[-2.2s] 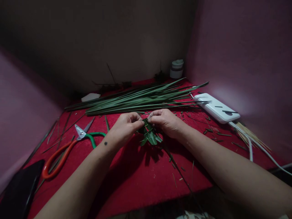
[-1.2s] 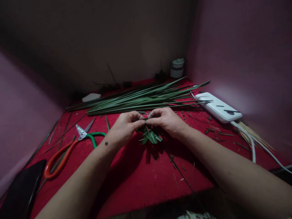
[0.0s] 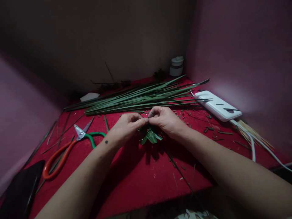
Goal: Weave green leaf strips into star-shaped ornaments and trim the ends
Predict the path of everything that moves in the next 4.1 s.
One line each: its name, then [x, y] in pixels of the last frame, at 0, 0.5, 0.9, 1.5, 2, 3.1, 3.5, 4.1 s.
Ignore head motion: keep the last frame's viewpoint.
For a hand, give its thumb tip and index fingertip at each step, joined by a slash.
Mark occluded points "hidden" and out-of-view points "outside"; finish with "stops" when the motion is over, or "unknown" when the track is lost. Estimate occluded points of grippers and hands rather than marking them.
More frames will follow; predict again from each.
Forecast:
woven green leaf ornament: [150, 132] [149, 130] [148, 127] stops
left hand: [148, 119]/[144, 126] [146, 119]/[145, 123] [146, 119]/[145, 122] [145, 119]/[144, 121] stops
right hand: [149, 122]/[150, 119] [147, 124]/[148, 125] [147, 123]/[149, 123] [147, 121]/[149, 119] [149, 119]/[152, 118] [149, 119]/[149, 119] [149, 119]/[149, 118] [148, 120]/[146, 116]

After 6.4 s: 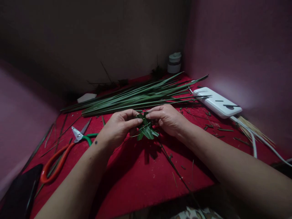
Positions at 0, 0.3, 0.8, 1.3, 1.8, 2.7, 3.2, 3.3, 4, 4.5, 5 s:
left hand: [145, 120]/[142, 119] [145, 122]/[142, 121] [145, 123]/[141, 124] [145, 122]/[141, 124] [138, 121]/[134, 126] [146, 119]/[143, 114] [143, 121]/[141, 124] [143, 121]/[141, 125] [146, 121]/[144, 122] stops
right hand: [147, 119]/[149, 118] [148, 118]/[149, 119] [146, 121]/[143, 119] [146, 121]/[139, 118] [148, 116]/[146, 113] [147, 117]/[143, 115] [145, 120]/[142, 117] [145, 120]/[142, 116] [148, 119]/[148, 118] [149, 120]/[151, 121] [148, 121]/[146, 121]

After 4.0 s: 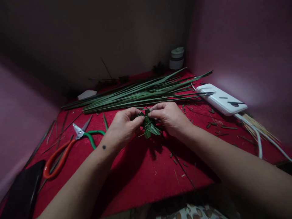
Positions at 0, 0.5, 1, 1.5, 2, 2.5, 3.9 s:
left hand: [148, 118]/[146, 119] [148, 117]/[146, 119] [149, 117]/[145, 119] [147, 117]/[144, 116] [146, 119]/[144, 116] [144, 107]/[143, 113] [145, 112]/[143, 116]
right hand: [150, 116]/[149, 115] [151, 117]/[153, 118] [150, 118]/[148, 118] [150, 116]/[150, 116] [150, 119]/[153, 117] [150, 118]/[155, 116] [147, 121]/[148, 117]

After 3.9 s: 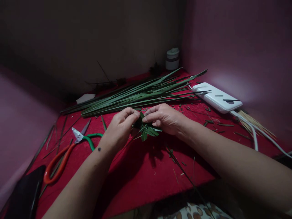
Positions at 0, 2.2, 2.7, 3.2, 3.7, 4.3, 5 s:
woven green leaf ornament: [146, 127] [117, 90] [136, 95] [128, 92] [130, 96] [135, 100] [127, 99]
left hand: [142, 113]/[140, 117] [111, 99]/[111, 104] [135, 110]/[133, 114] [132, 110]/[131, 112] [133, 109]/[133, 116] [124, 104]/[122, 92] [121, 103]/[122, 105]
right hand: [144, 122]/[145, 118] [147, 93]/[151, 97] [138, 95]/[143, 94] [126, 91]/[139, 96] [128, 99]/[137, 102] [136, 102]/[140, 99] [138, 93]/[144, 96]

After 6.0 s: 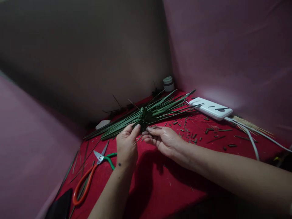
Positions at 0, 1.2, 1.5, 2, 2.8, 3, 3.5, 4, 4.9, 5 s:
woven green leaf ornament: [144, 119] [143, 123] [144, 123] [146, 125] [149, 127] [147, 134] [147, 137] [148, 137] [146, 129] [147, 130]
left hand: [142, 124]/[143, 122] [141, 124]/[142, 128] [143, 126]/[144, 129] [145, 127]/[147, 132] [141, 123]/[141, 123] [139, 123]/[139, 122] [140, 125]/[140, 127] stops
right hand: [148, 131]/[147, 129] [148, 132]/[148, 140] [147, 132]/[148, 139] [148, 129]/[148, 126] [151, 128]/[151, 127] [149, 136]/[146, 133] [144, 133]/[144, 133] [145, 133]/[147, 132] [152, 132]/[147, 124] [151, 134]/[147, 124]

